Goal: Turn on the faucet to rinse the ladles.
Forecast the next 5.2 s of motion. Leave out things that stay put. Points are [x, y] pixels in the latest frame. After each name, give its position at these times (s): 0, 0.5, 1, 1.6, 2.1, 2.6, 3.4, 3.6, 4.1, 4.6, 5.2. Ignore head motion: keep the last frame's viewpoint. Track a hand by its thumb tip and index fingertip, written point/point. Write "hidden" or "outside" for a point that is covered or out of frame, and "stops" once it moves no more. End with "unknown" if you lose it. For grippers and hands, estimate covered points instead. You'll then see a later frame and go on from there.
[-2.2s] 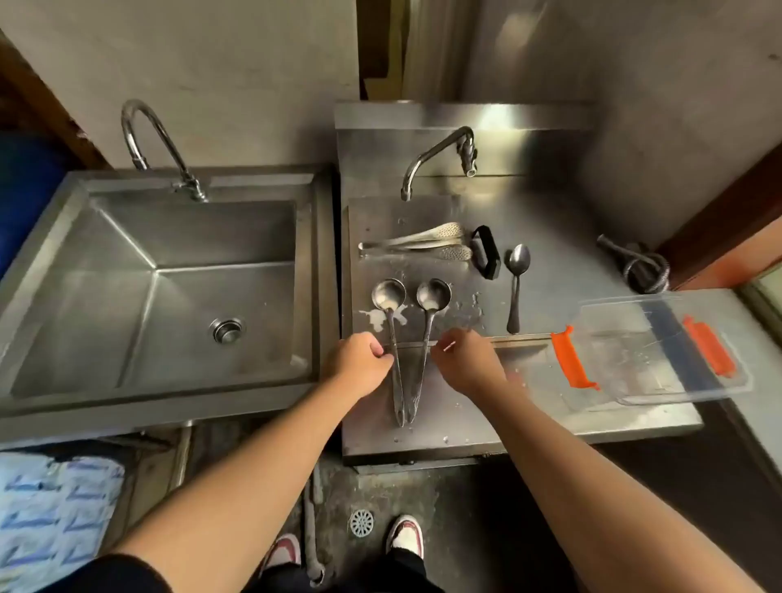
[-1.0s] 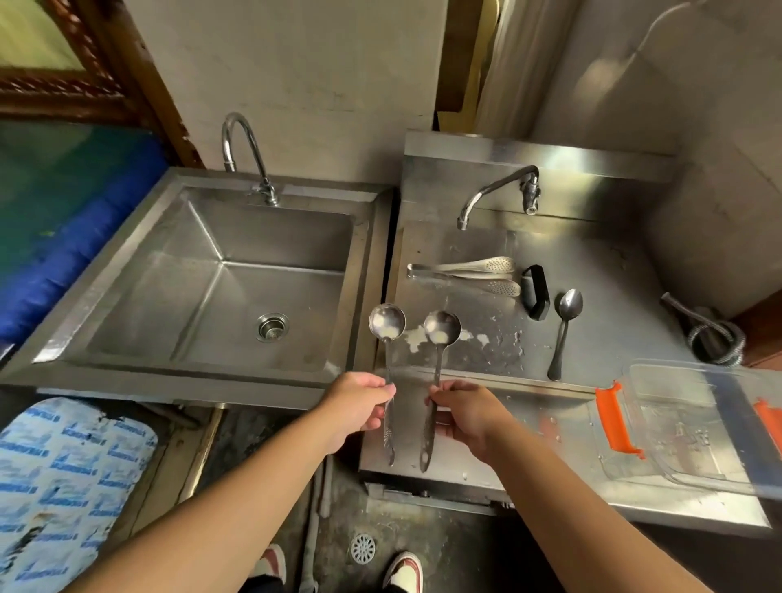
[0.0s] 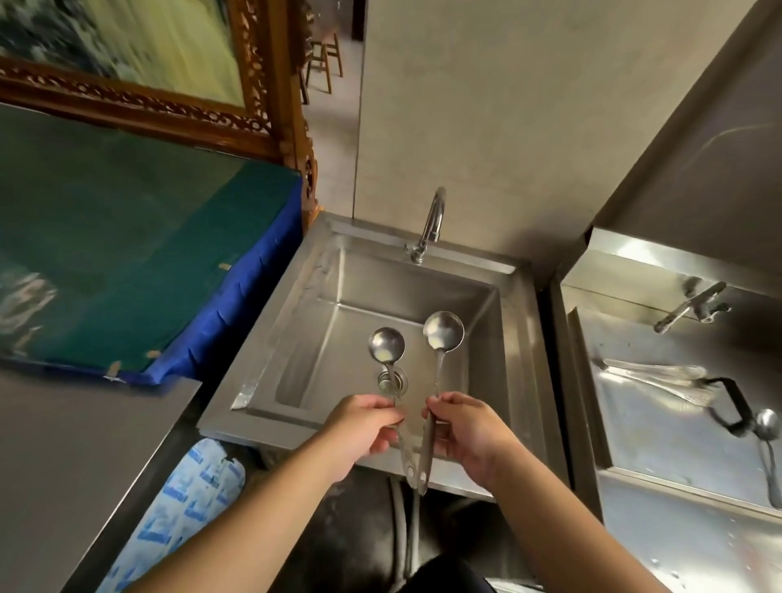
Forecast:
steel ladle with smaller bowl: [395, 391] [408, 325] [433, 300] [414, 292] [407, 292] [425, 290] [422, 288] [424, 289] [425, 288] [431, 288] [424, 286]
steel ladle with larger bowl: [436, 386] [437, 327] [453, 300] [431, 292] [427, 289] [445, 287] [442, 287] [444, 287] [445, 286] [451, 286] [443, 283]
left hand: [406, 410]/[402, 410] [424, 351]/[428, 353] [442, 321]/[442, 320] [424, 310]/[424, 310] [404, 303]/[407, 306] [409, 249]/[409, 238] [408, 252]/[414, 249] [408, 249]/[414, 248] [409, 246]/[414, 248] [411, 237]/[412, 243] [428, 275]/[417, 259]
right hand: [426, 404]/[428, 408] [428, 337]/[422, 342] [454, 309]/[447, 313] [425, 298]/[426, 289] [418, 294]/[427, 289] [436, 295]/[439, 297] [433, 292]/[437, 295] [435, 292]/[438, 295] [436, 291]/[441, 294] [440, 291]/[446, 294] [433, 291]/[436, 292]

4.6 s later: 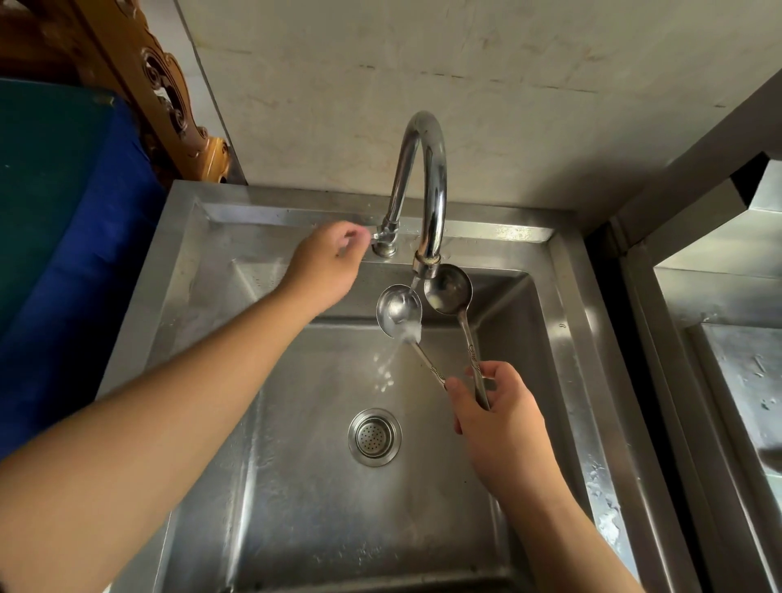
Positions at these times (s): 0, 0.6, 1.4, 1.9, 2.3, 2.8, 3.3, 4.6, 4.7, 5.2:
steel ladle with smaller bowl: [429, 364] [412, 361] [409, 360] [382, 363] [385, 362] [388, 369] [394, 361] [403, 362] [402, 362] [396, 367]
steel ladle with larger bowl: [473, 357] [455, 356] [447, 360] [418, 361] [424, 360] [421, 370] [416, 363] [431, 360] [431, 360] [417, 363]
left hand: [365, 234]/[369, 238] [416, 325]/[387, 290] [365, 316]/[386, 274] [371, 296]/[366, 293] [350, 315]/[372, 284] [383, 294]/[394, 281] [392, 290]/[391, 294] [416, 314]/[384, 291] [411, 300]/[384, 297] [354, 323]/[373, 299]
right hand: [452, 375]/[463, 372] [435, 376]/[443, 378] [428, 377]/[432, 375] [401, 381]/[404, 376] [407, 381]/[410, 375] [404, 390]/[401, 388] [408, 381]/[402, 386] [418, 382]/[413, 379] [415, 384]/[412, 382] [413, 390]/[416, 393]

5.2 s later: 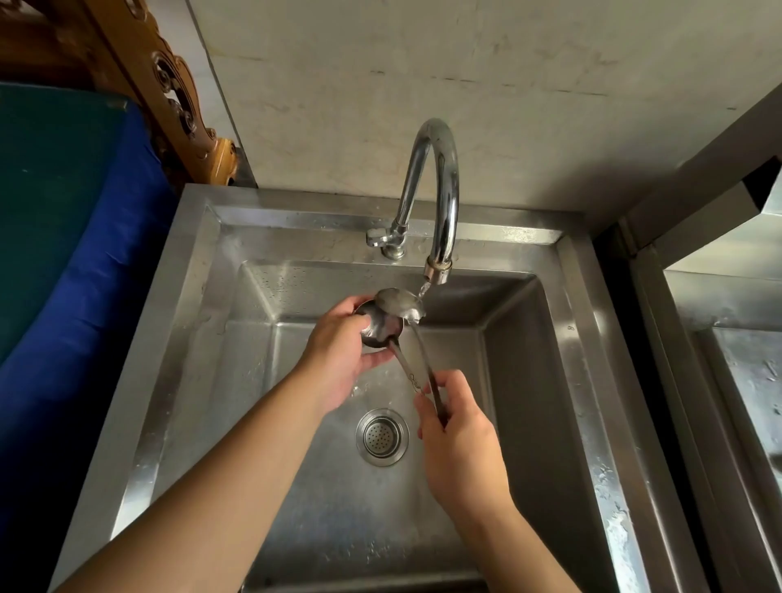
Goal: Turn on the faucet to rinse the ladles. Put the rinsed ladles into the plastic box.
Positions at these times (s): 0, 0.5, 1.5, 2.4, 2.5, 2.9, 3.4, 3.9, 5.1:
steel ladle with smaller bowl: [406, 369] [412, 362] [402, 358] [409, 372] [405, 376] [401, 377] [425, 385] [449, 386] [383, 452]
steel ladle with larger bowl: [428, 366] [429, 366] [429, 361] [434, 372] [436, 375] [441, 379] [463, 389] [488, 390] [426, 463]
left hand: [364, 325]/[383, 302] [386, 285]/[403, 287] [365, 288]/[405, 264] [381, 297]/[407, 282] [375, 301]/[404, 282] [414, 304]/[406, 294] [411, 331]/[426, 302] [386, 288]/[409, 257] [388, 421]/[419, 446]
right hand: [423, 393]/[427, 396] [417, 384]/[425, 422] [409, 379]/[427, 420] [432, 375]/[413, 425] [418, 377]/[407, 419] [413, 394]/[411, 416] [439, 402]/[433, 430] [462, 404]/[457, 427] [392, 458]/[377, 498]

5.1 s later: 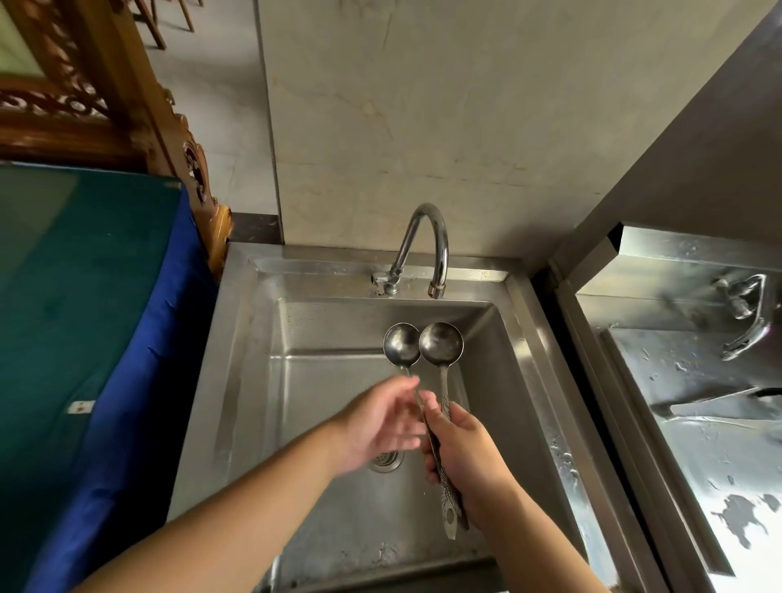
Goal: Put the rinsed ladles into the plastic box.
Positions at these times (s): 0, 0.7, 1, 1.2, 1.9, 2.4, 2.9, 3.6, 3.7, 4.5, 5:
steel ladle with smaller bowl: [418, 396] [391, 400] [412, 377] [408, 348] [387, 313] [519, 479] outside outside outside outside outside
steel ladle with larger bowl: [445, 399] [537, 413] [603, 389] [654, 371] [634, 355] [750, 586] outside outside outside outside outside
left hand: [416, 382]/[434, 403] [398, 407]/[408, 419] [392, 392]/[387, 439] [380, 372]/[377, 384] [358, 337]/[336, 365] [559, 465]/[560, 481] outside outside outside outside outside
right hand: [424, 399]/[417, 424] [542, 425]/[538, 459] [628, 407]/[604, 406] [683, 392]/[651, 376] [671, 380]/[636, 386] [743, 573]/[686, 551] outside unknown

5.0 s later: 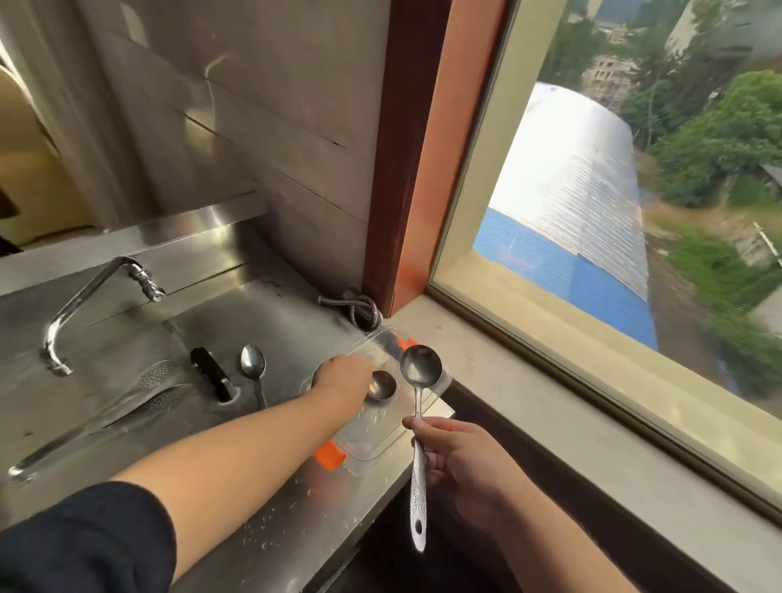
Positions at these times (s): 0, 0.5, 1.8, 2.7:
steel ladle with smaller bowl: [364, 385] [349, 391] stops
steel ladle with larger bowl: [418, 430] [408, 404] [362, 421] [376, 428]
left hand: [344, 376]/[352, 376] [371, 402]/[361, 423] [327, 434]/[340, 435] [357, 429]/[349, 453]
right hand: [402, 426]/[391, 432] [393, 408]/[397, 410] [391, 394]/[389, 399] [396, 394]/[400, 403]

